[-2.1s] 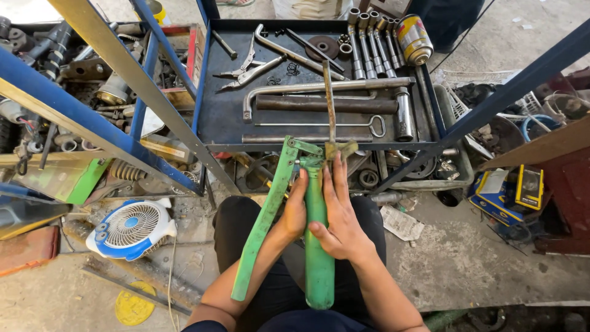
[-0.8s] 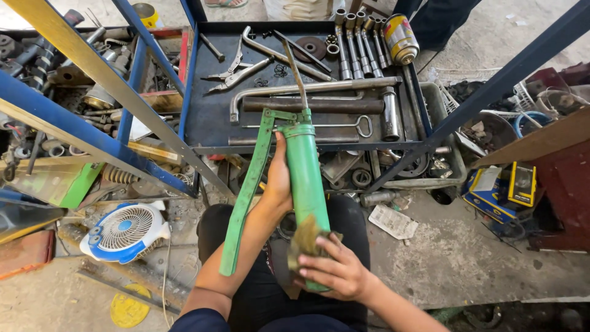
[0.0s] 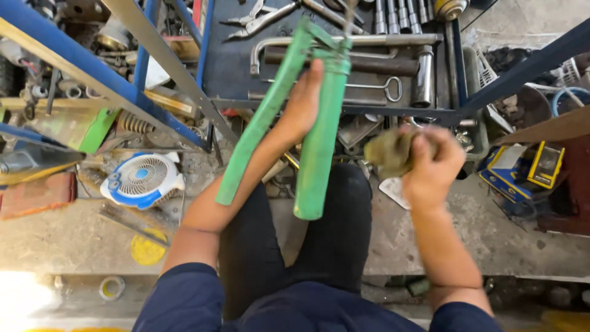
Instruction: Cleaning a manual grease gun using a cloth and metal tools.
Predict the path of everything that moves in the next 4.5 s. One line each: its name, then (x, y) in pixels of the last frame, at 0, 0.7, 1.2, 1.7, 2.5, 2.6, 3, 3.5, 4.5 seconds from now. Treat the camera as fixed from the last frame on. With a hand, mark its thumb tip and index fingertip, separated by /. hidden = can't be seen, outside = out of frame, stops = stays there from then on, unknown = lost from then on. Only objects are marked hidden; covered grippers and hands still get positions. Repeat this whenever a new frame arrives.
green manual grease gun: (327, 106) (323, 151) (343, 130) (351, 109) (361, 108) (362, 115) (361, 118) (366, 114) (355, 118)
dirty olive cloth: (391, 152) (343, 100) (359, 107) (354, 145) (297, 104) (316, 76) (310, 99) (303, 113) (314, 62)
left hand: (311, 66)/(328, 82) (363, 120)/(356, 69) (348, 105)/(359, 58) (357, 105)/(356, 50) (372, 83)/(377, 78) (370, 99)/(379, 88) (364, 71)/(370, 76) (363, 68)/(372, 65) (365, 103)/(369, 81)
right hand: (419, 138)/(419, 134) (305, 164)/(320, 107) (343, 130)/(385, 86) (349, 147)/(369, 119) (283, 199)/(295, 123) (288, 165)/(316, 89) (261, 184)/(306, 119) (264, 187)/(303, 126) (274, 121)/(325, 71)

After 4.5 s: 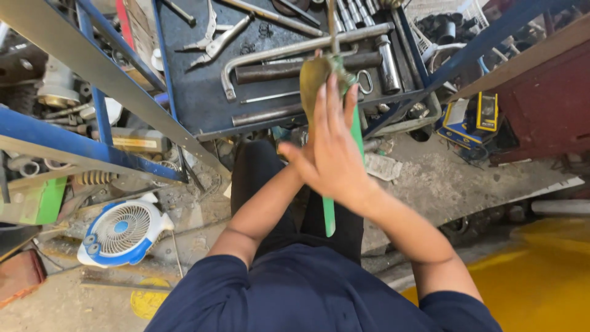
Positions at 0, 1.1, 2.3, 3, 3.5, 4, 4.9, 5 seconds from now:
green manual grease gun: (346, 120) (309, 133) (313, 160) (302, 154) (309, 154) (308, 160) (312, 138) (311, 133)
dirty olive cloth: (315, 81) (353, 126) (346, 77) (345, 105) (351, 128) (330, 140) (332, 154) (327, 141)
left hand: (354, 104)/(351, 81) (333, 118)/(281, 70) (304, 120)/(345, 138) (296, 111)/(327, 142) (309, 112)/(327, 139) (303, 121)/(311, 107) (284, 82)/(332, 93) (283, 73)/(329, 85)
right hand: (284, 149)/(329, 89) (375, 128)/(373, 113) (370, 60)/(349, 44) (336, 121)/(347, 102) (345, 133)/(350, 113) (328, 157)/(324, 150) (327, 161)/(328, 155) (310, 167)/(317, 143)

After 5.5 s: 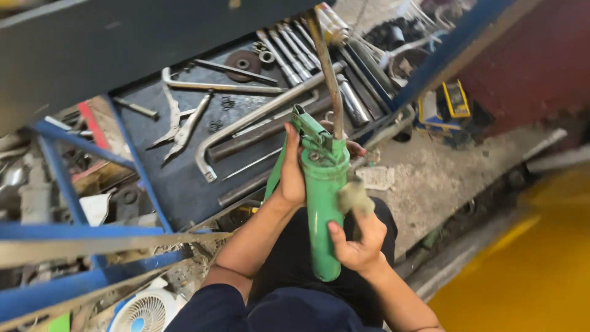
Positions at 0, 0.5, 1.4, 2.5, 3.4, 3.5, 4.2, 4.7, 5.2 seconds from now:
green manual grease gun: (324, 180) (361, 176) (374, 184) (374, 176) (383, 186) (385, 178) (377, 181) (384, 152) (361, 160)
dirty olive cloth: (355, 198) (381, 201) (413, 161) (400, 172) (413, 185) (401, 190) (416, 173) (331, 234) (448, 216)
left hand: (283, 123)/(335, 128) (374, 129)/(426, 150) (385, 150)/(406, 163) (377, 140)/(404, 162) (392, 151)/(404, 171) (389, 142)/(407, 171) (381, 142)/(421, 170) (380, 109)/(421, 142) (358, 118)/(393, 155)
right hand: (332, 222)/(339, 200) (333, 219)/(372, 195) (345, 190)/(380, 172) (335, 191)/(375, 176) (362, 194)/(395, 187) (348, 203)/(385, 195) (349, 187)/(390, 171) (281, 251)/(318, 235) (409, 217)/(445, 221)

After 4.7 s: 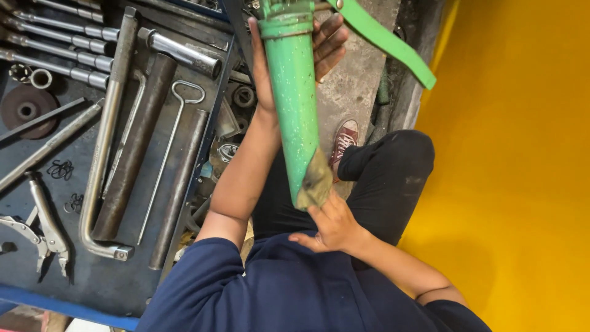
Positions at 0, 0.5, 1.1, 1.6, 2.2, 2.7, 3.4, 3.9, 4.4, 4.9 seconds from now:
green manual grease gun: (293, 74) (280, 100) (300, 126) (302, 136) (304, 137) (300, 142) (290, 148) (297, 153) (300, 159) (305, 159)
dirty olive cloth: (315, 182) (405, 72) (350, 69) (344, 80) (346, 85) (350, 75) (315, 136) (329, 141) (331, 153) (330, 129)
left hand: (245, 27)/(320, 26) (234, 56)/(305, 66) (268, 92)/(326, 109) (281, 101)/(332, 125) (278, 106)/(333, 118) (274, 108)/(326, 112) (278, 117)/(316, 107) (277, 115)/(321, 125) (285, 121)/(332, 131) (303, 169)/(334, 116)
right hand: (290, 234)/(306, 194) (371, 102)/(405, 79) (336, 119)/(340, 79) (338, 95)/(346, 81) (345, 106)/(341, 83) (352, 87)/(348, 83) (340, 164)/(318, 153) (343, 165)/(325, 153) (346, 174)/(326, 162) (351, 146)/(340, 132)

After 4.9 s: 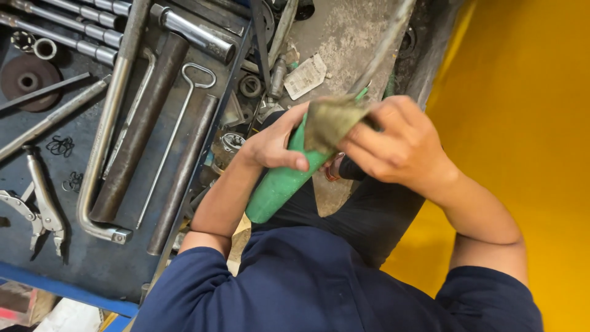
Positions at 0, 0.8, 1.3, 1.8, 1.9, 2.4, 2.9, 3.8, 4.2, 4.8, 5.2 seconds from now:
green manual grease gun: (302, 150) (325, 124) (324, 119) (305, 126) (301, 129) (280, 131) (262, 143) (243, 160) (226, 157) (230, 162) (245, 170)
dirty olive cloth: (332, 122) (348, 141) (334, 132) (315, 126) (310, 123) (258, 123) (232, 109) (156, 147) (165, 142) (173, 186) (194, 194)
left hand: (300, 160)/(335, 109) (350, 159)/(343, 104) (343, 148)/(339, 103) (330, 146)/(315, 98) (329, 146)/(326, 113) (306, 138)/(297, 106) (281, 133)/(263, 104) (251, 135)/(213, 103) (249, 141)/(220, 118) (241, 138)/(200, 132) (249, 151)/(227, 143)
right hand: (351, 141)/(341, 125) (358, 160)/(348, 151) (351, 170)/(337, 140) (336, 162)/(319, 137) (337, 160)/(312, 132) (280, 133)/(264, 115) (245, 138)/(229, 122) (185, 164)/(163, 141) (196, 148)/(182, 137) (200, 158)/(183, 166) (217, 169)/(203, 178)

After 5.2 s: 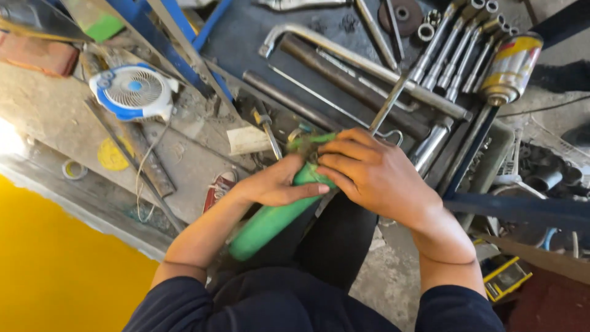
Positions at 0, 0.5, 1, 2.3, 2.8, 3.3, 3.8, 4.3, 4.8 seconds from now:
green manual grease gun: (304, 184) (295, 179) (291, 179) (314, 129) (321, 129) (311, 129) (272, 169) (264, 181) (272, 175)
dirty olive cloth: (310, 150) (310, 139) (304, 137) (330, 138) (319, 149) (323, 183) (329, 157) (334, 165) (333, 188)
left hand: (323, 194)/(329, 174) (319, 186)/(314, 135) (318, 183)/(316, 136) (333, 139)/(304, 111) (330, 139)/(313, 118) (333, 141)/(307, 113) (263, 155)/(265, 140) (243, 183)/(268, 163) (257, 181)/(279, 150)
right hand: (327, 175)/(322, 162) (316, 177)/(308, 156) (321, 181)/(299, 159) (338, 143)/(333, 132) (336, 147)/(335, 138) (340, 179)/(338, 174) (340, 147)/(332, 146) (351, 148)/(338, 147) (341, 181)/(329, 170)

